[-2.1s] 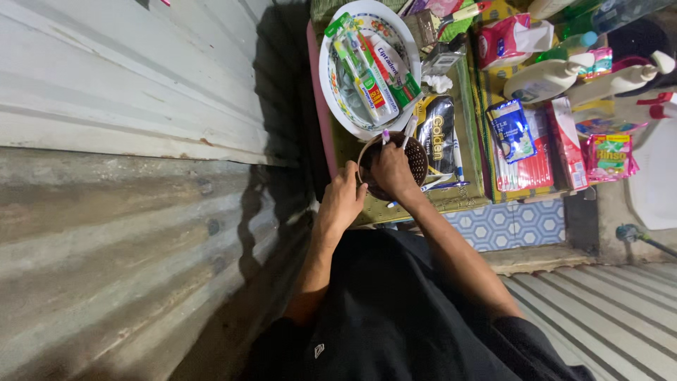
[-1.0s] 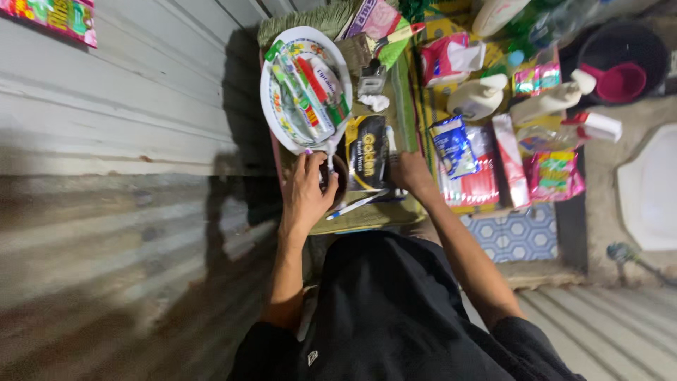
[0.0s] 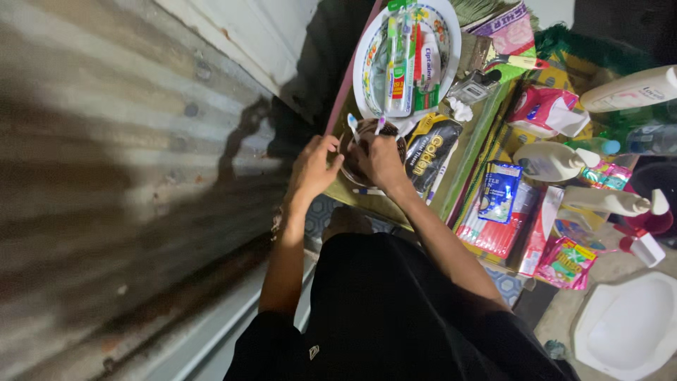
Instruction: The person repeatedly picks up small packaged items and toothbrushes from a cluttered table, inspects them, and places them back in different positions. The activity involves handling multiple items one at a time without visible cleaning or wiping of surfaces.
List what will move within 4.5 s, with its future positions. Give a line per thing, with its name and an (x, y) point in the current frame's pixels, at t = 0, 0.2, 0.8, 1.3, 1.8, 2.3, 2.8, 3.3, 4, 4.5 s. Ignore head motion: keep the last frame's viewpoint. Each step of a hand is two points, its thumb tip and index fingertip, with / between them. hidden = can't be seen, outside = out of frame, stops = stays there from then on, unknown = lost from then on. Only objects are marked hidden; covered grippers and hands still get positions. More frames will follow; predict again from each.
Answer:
white toothbrush with pink bristles: (438, 180) (438, 180) (438, 180) (438, 180) (438, 180) (453, 171) (373, 149) (345, 122) (361, 128) (349, 134)
left hand: (340, 156)/(334, 144) (338, 156)/(331, 141) (332, 156)/(326, 140) (329, 150)/(322, 138) (384, 171)/(381, 157) (389, 189)/(385, 177) (330, 153)/(325, 141) (322, 151)/(319, 138) (320, 153)/(319, 139) (331, 157)/(328, 144)
right hand: (353, 147)/(359, 144) (347, 144)/(353, 142) (347, 139)/(357, 147) (349, 146)/(360, 148) (440, 172)/(441, 177) (449, 171)/(455, 177) (370, 153)/(380, 153) (338, 132)/(348, 135) (350, 134)/(357, 145) (395, 200)/(399, 198)

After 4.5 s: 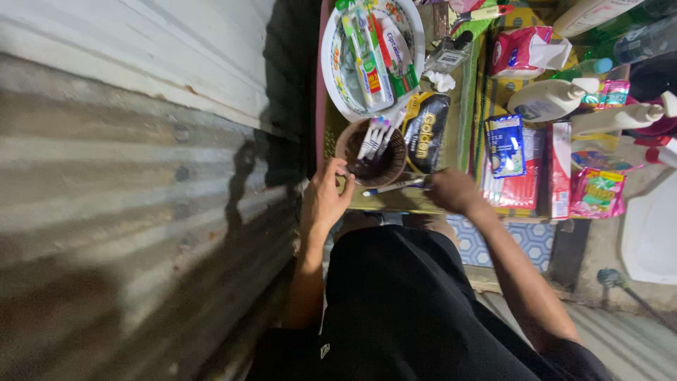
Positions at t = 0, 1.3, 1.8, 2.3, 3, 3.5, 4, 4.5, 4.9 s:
white toothbrush with blue-tipped handle: (392, 186) (392, 186) (392, 186) (392, 186) (417, 184) (414, 157) (328, 144) (320, 137) (321, 140)
left hand: (351, 174)/(343, 163) (397, 190)/(393, 190) (383, 218)/(380, 213) (382, 211)/(379, 204) (428, 181)/(430, 193) (404, 191)/(403, 186) (291, 167)/(283, 146) (296, 177)/(286, 151) (294, 178)/(283, 150)
right hand: (424, 190)/(427, 187) (444, 171)/(443, 160) (424, 201)/(430, 192) (427, 201)/(424, 182) (477, 173)/(482, 172) (408, 172)/(413, 175) (321, 143)/(324, 144) (315, 154)/(318, 151) (318, 157)/(322, 158)

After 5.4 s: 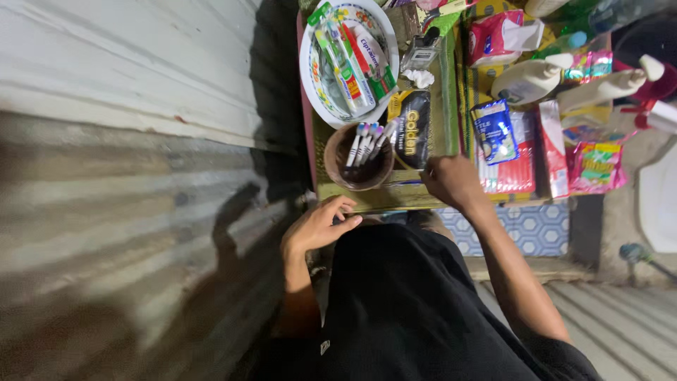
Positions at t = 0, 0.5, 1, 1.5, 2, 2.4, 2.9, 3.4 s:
dark blue toothbrush: (407, 182) (410, 173) (433, 166) (384, 142) (323, 155) (318, 156) (312, 158) (373, 154)
left hand: (358, 219)/(350, 204) (388, 211)/(378, 206) (421, 193)/(418, 191) (388, 157)/(380, 140) (310, 171)/(296, 152) (317, 180)/(301, 156) (311, 176)/(291, 152) (339, 164)/(334, 157)
right hand: (420, 172)/(427, 172) (434, 176)/(421, 165) (461, 176)/(459, 171) (386, 157)/(386, 121) (319, 142)/(329, 124) (313, 143)/(320, 127) (308, 138)/(320, 118) (388, 169)/(397, 169)

